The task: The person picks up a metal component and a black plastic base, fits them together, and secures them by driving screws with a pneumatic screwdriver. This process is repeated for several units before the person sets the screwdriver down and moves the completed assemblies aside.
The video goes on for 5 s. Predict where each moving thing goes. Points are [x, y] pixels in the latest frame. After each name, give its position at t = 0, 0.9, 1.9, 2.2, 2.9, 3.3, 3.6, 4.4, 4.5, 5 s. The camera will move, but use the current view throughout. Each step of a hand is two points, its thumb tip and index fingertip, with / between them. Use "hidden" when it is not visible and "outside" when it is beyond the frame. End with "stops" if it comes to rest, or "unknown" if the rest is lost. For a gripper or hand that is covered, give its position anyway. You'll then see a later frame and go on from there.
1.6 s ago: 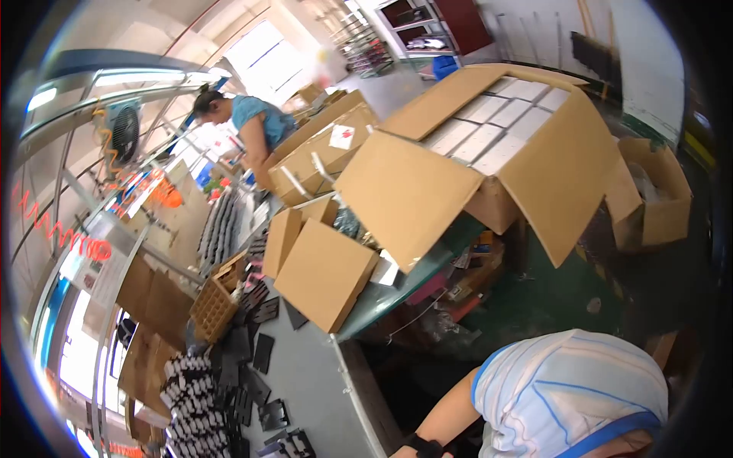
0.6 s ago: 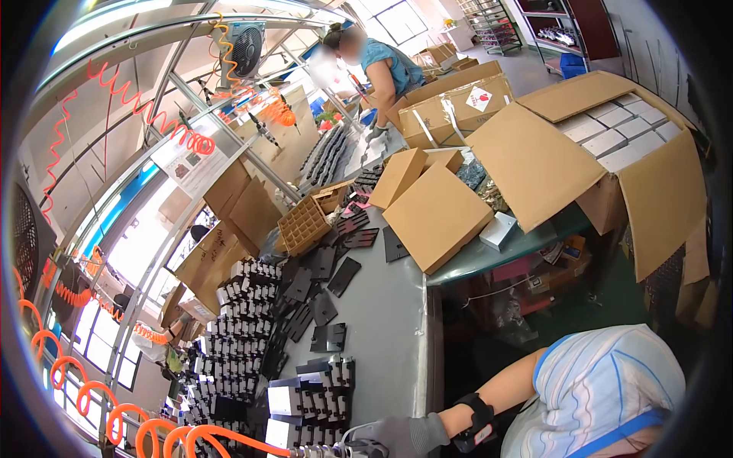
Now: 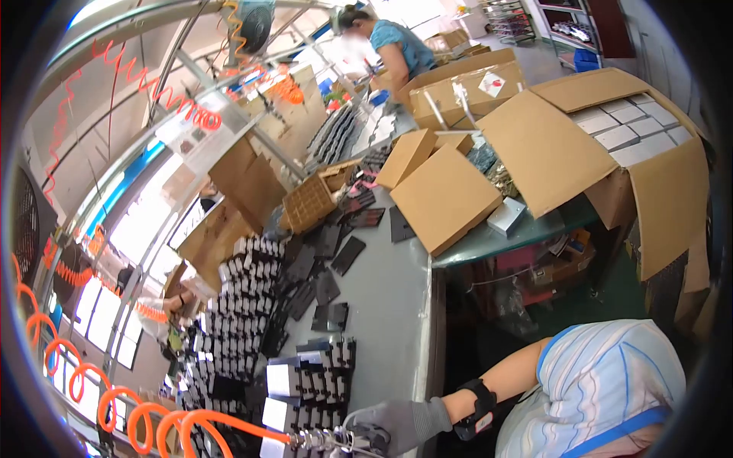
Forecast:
silver pneumatic screwdriver with orange coiled hose: [349, 441] [352, 441] [354, 442] [354, 439] [417, 451] [405, 441] [409, 443] [404, 453] [400, 453] [371, 441]
left hand: [356, 448]/[353, 444] [351, 456]/[343, 440] [358, 449]/[346, 448] [358, 448]/[346, 448] outside/[391, 447] outside outside outside outside outside/[261, 455]
right hand: outside/[354, 444] outside/[351, 437] outside/[356, 441] outside/[354, 441] outside [417, 452]/[404, 447] [426, 447]/[407, 451] [425, 456]/[395, 452] [420, 456]/outside [389, 452]/[362, 444]

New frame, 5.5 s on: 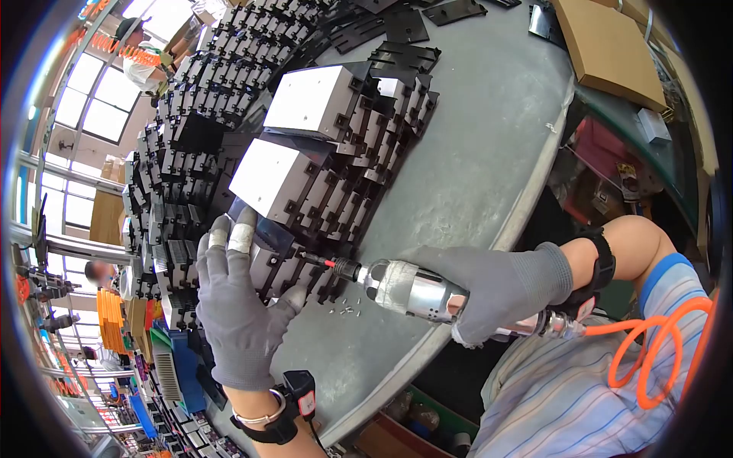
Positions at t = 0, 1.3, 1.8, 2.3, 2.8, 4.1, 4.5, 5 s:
silver pneumatic screwdriver with orange coiled hose: [424, 293] [456, 353] [450, 358] [438, 364] [405, 328] [391, 338] [435, 327] [450, 358]
left hand: [309, 286]/[242, 215] [317, 327]/[311, 320] [314, 348]/[333, 337] [297, 351]/[317, 334] [308, 294]/[222, 265] [310, 284]/[252, 265] [292, 318]/[262, 305] [323, 335]/[332, 315]
right hand: [468, 337]/[401, 286] [497, 381]/[426, 334] [490, 386]/[420, 344] [474, 390]/[417, 364] [439, 366]/[394, 327] [422, 378]/[402, 355] [461, 357]/[435, 339] [489, 386]/[424, 360]

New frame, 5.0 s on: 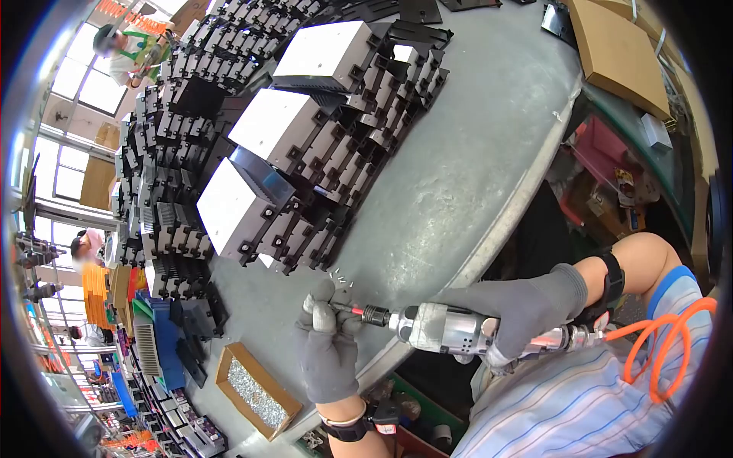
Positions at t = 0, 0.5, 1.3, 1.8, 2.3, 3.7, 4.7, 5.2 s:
silver pneumatic screwdriver with orange coiled hose: [454, 331] [452, 338] [447, 326] [449, 323] [423, 290] [443, 316] [438, 343] [430, 322]
left hand: [315, 302]/[325, 282] [302, 317]/[325, 304] [311, 292]/[326, 296] [297, 294]/[302, 290] [310, 259]/[261, 228] [323, 309]/[306, 292] [303, 319]/[312, 301] [301, 301]/[279, 278]
right hand: [497, 361]/[424, 334] [495, 368]/[420, 336] [490, 358]/[416, 307] [482, 354]/[412, 317] [453, 330]/[407, 286] [464, 347]/[426, 318] [474, 373]/[412, 331] [464, 362]/[407, 336]

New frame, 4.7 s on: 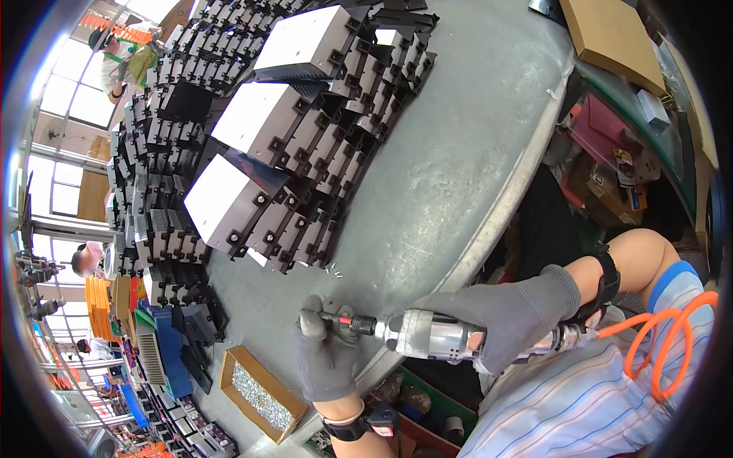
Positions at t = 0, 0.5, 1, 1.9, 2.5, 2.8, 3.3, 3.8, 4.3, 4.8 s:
silver pneumatic screwdriver with orange coiled hose: [441, 337] [431, 314] [404, 308] [390, 321] [432, 325] [443, 332] [448, 326] [440, 331] [440, 328] [442, 317]
left hand: [299, 318]/[308, 298] [294, 299]/[272, 277] [307, 263]/[228, 228] [309, 259]/[228, 230] [309, 307]/[315, 294] [308, 309]/[306, 288] [310, 296]/[320, 295] [299, 302]/[317, 293] [309, 302]/[315, 290] [298, 299]/[289, 280]
right hand: [481, 367]/[414, 324] [469, 356]/[408, 330] [435, 349]/[398, 315] [420, 359]/[401, 341] [455, 354]/[422, 334] [469, 362]/[436, 339] [486, 357]/[420, 323] [479, 362]/[421, 325] [477, 359]/[417, 316] [478, 347]/[414, 316]

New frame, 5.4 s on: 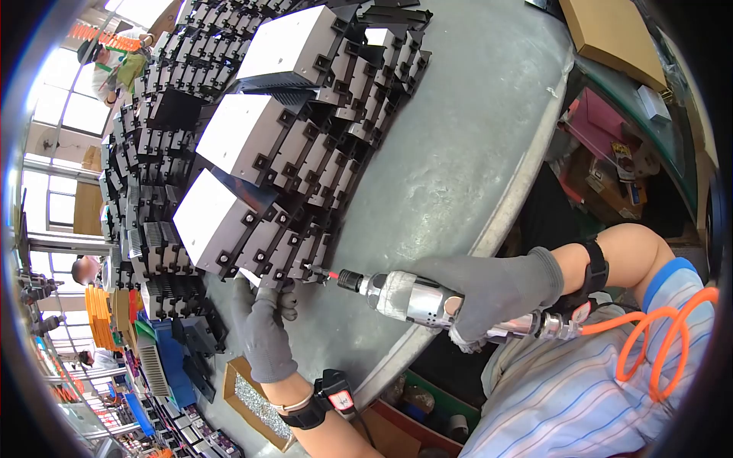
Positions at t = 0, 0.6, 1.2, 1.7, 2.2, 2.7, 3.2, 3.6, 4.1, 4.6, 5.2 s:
silver pneumatic screwdriver with orange coiled hose: [421, 301] [411, 304] [428, 338] [430, 334] [440, 319] [434, 264] [439, 276] [422, 305] [447, 336] [444, 337] [438, 345]
left hand: [266, 278]/[261, 263] [270, 275]/[263, 260] [269, 314]/[299, 313] [277, 310]/[305, 309] [294, 306]/[304, 298] [328, 261]/[258, 236] [325, 265]/[255, 240] [304, 315]/[307, 307] [310, 317]/[314, 294] [313, 327]/[293, 299] [293, 333]/[295, 303]
right hand: [456, 336]/[417, 307] [442, 339]/[411, 314] [478, 374]/[399, 325] [465, 363]/[433, 334] [484, 348]/[416, 319] [468, 299]/[427, 272] [463, 311]/[434, 292] [447, 335]/[422, 318] [487, 360]/[418, 330] [486, 366]/[419, 330] [487, 376]/[410, 335]

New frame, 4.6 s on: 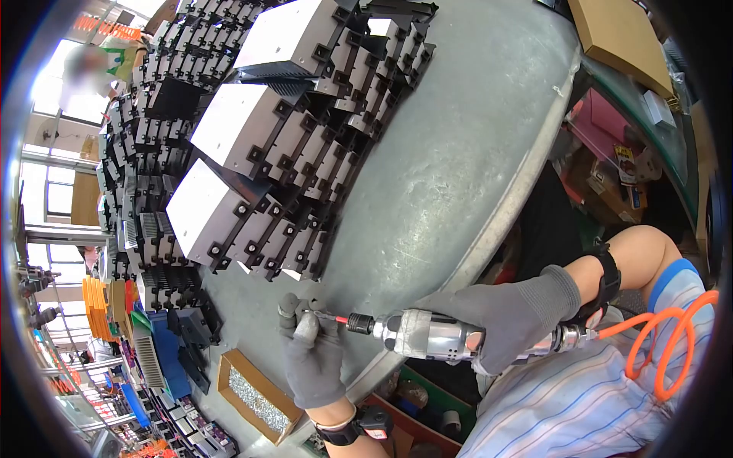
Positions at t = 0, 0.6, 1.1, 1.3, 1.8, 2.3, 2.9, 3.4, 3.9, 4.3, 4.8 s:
silver pneumatic screwdriver with orange coiled hose: [440, 337] [434, 345] [432, 345] [434, 345] [435, 339] [438, 341] [436, 340] [435, 338] [437, 338] [436, 323] [417, 308]
left hand: [307, 322]/[287, 294] [287, 328]/[290, 298] [282, 324]/[306, 313] [287, 322]/[306, 315] [283, 306]/[312, 302] [282, 313]/[311, 300] [301, 310]/[321, 301] [283, 310]/[315, 293] [283, 314]/[307, 305] [290, 307]/[289, 293] [325, 280]/[264, 252]
right hand: [482, 368]/[414, 329] [483, 378]/[405, 333] [481, 377]/[408, 329] [479, 376]/[407, 342] [472, 377]/[400, 323] [475, 373]/[405, 349] [474, 376]/[407, 344] [473, 370]/[402, 320] [475, 367]/[403, 328] [471, 356]/[409, 310] [444, 342]/[402, 282]

